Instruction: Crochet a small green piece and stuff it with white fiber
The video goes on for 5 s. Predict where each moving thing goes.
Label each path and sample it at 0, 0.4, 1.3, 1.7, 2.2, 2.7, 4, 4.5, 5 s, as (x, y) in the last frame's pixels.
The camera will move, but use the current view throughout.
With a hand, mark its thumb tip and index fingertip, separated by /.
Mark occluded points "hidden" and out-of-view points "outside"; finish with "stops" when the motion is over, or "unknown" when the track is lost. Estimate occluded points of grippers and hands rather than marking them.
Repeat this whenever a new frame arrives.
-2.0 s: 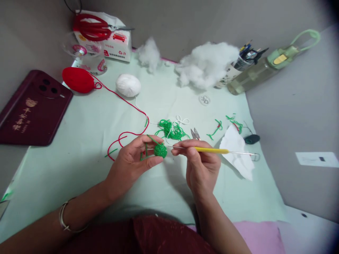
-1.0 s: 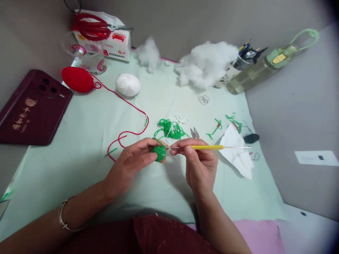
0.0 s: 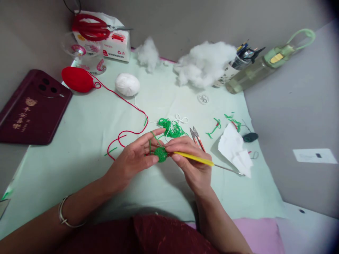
yellow-handled crochet hook: (195, 158) (197, 157) (208, 147) (211, 151) (213, 155) (203, 177) (213, 149) (211, 153) (211, 152)
left hand: (160, 155)/(165, 129) (161, 156)/(163, 125) (161, 157)/(170, 134) (161, 155)/(167, 133) (162, 156)/(167, 133) (163, 158)/(162, 132) (157, 145)/(163, 143) (160, 147)/(163, 145) (157, 142)/(166, 146)
right hand: (172, 155)/(168, 149) (173, 154)/(168, 150) (192, 151)/(181, 157) (190, 153)/(179, 158) (189, 157)/(176, 159) (174, 162)/(163, 159) (194, 146)/(183, 146) (187, 148)/(177, 148) (188, 148)/(178, 148)

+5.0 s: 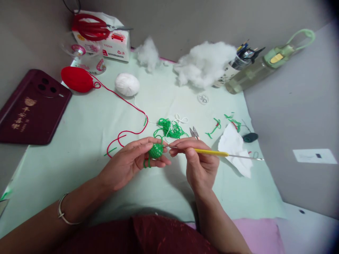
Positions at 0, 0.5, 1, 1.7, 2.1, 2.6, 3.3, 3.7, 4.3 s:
yellow-handled crochet hook: (211, 152) (208, 153) (204, 153) (200, 147) (202, 140) (203, 145) (202, 142) (203, 146) (202, 159)
small green crocheted piece: (156, 150) (156, 151) (161, 152) (162, 154) (161, 155) (160, 155) (160, 154) (159, 154) (158, 151)
left hand: (156, 142)/(165, 146) (156, 143)/(166, 148) (161, 147)/(168, 136) (163, 156)/(162, 128) (162, 154)/(164, 131) (162, 154)/(164, 134) (162, 156)/(164, 132) (163, 155)/(164, 133) (164, 151)/(161, 133)
right hand: (188, 148)/(178, 148) (185, 149)/(175, 149) (182, 149)/(173, 149) (180, 146)/(175, 145) (187, 142)/(179, 147) (183, 149)/(175, 151) (185, 146)/(177, 149) (184, 149)/(176, 152) (176, 155)/(167, 155)

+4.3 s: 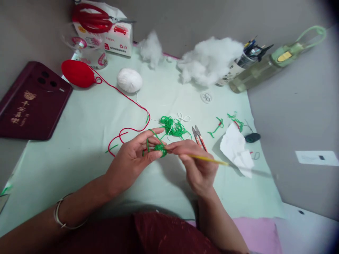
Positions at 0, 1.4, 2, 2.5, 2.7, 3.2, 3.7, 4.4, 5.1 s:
yellow-handled crochet hook: (207, 159) hidden (212, 177) (212, 149) (211, 148) (205, 154) (205, 148) (203, 170) (201, 196)
small green crocheted piece: (160, 150) (166, 156) (159, 149) (158, 152) (155, 156) (166, 152) (158, 152) (157, 152) (165, 157)
left hand: (167, 150)/(164, 131) (169, 150)/(171, 137) (167, 155)/(160, 121) (163, 145)/(166, 129) (160, 142)/(170, 136) (167, 155)/(171, 130) (168, 159)/(166, 126) (168, 157)/(164, 131) (173, 158)/(171, 134)

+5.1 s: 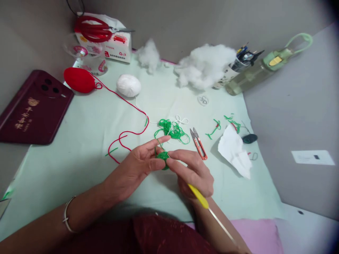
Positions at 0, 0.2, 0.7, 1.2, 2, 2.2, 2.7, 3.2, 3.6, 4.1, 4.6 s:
yellow-handled crochet hook: (198, 195) (207, 178) (207, 155) (207, 143) (203, 148) (206, 145) (205, 145) (206, 147) (196, 151) (199, 147) (201, 147)
small green crocheted piece: (163, 159) (160, 155) (154, 156) (159, 155) (159, 154) (158, 152) (161, 153) (162, 153) (162, 156) (158, 153) (156, 153)
left hand: (170, 160)/(169, 136) (167, 158)/(165, 132) (157, 146)/(167, 136) (160, 148)/(170, 138) (164, 160)/(161, 128) (164, 159)/(162, 135) (164, 158)/(163, 147) (165, 156)/(165, 147) (167, 161)/(162, 130) (165, 158)/(160, 124) (163, 157)/(156, 123)
right hand: (174, 167)/(164, 162) (181, 163)/(174, 158) (184, 154)/(179, 153) (190, 146)/(184, 148) (184, 148)/(179, 147) (187, 145)/(181, 146) (187, 145)/(180, 146) (186, 147)/(180, 147) (176, 155)/(171, 151) (180, 149)/(175, 148) (182, 148)/(175, 149)

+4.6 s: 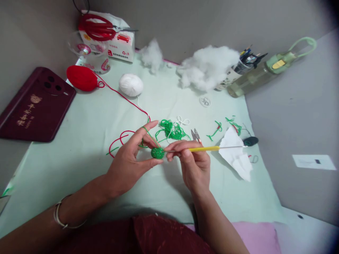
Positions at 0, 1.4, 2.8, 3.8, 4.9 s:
yellow-handled crochet hook: (203, 149) (210, 158) (197, 149) (220, 154) (210, 154)
small green crocheted piece: (157, 153) (159, 154) (164, 156) stops
left hand: (165, 157)/(158, 123) (162, 148)/(167, 134) (168, 154)/(170, 134) (161, 145)/(166, 141) (161, 147)/(164, 147)
right hand: (184, 150)/(177, 150) (188, 153)/(182, 151) (176, 149)/(169, 148) (198, 148)/(193, 148) (187, 149)/(182, 148)

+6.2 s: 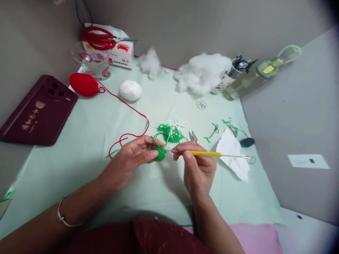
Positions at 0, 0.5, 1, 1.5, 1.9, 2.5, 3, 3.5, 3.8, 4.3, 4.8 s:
yellow-handled crochet hook: (204, 154) (205, 154) (204, 153) (200, 154) (199, 154) (191, 145) (192, 145) (189, 144) (182, 143) (176, 145) (180, 144)
left hand: (161, 150)/(162, 146) (160, 152)/(162, 147) (160, 150)/(163, 148) (160, 147)/(162, 150) (160, 148)/(161, 151) (160, 148)/(161, 151) (160, 150)/(161, 150) (162, 153)/(161, 153) (163, 158)/(164, 158) (162, 165)/(168, 146) (162, 163)/(165, 134)
right hand: (185, 151)/(178, 150) (185, 150)/(178, 150) (184, 150)/(177, 150) (179, 152)/(174, 151) (178, 152)/(173, 152) (177, 144)/(172, 148) (177, 145)/(172, 148) (175, 144)/(172, 150) (173, 145)/(169, 153) (170, 149)/(169, 156) (173, 146)/(171, 153)

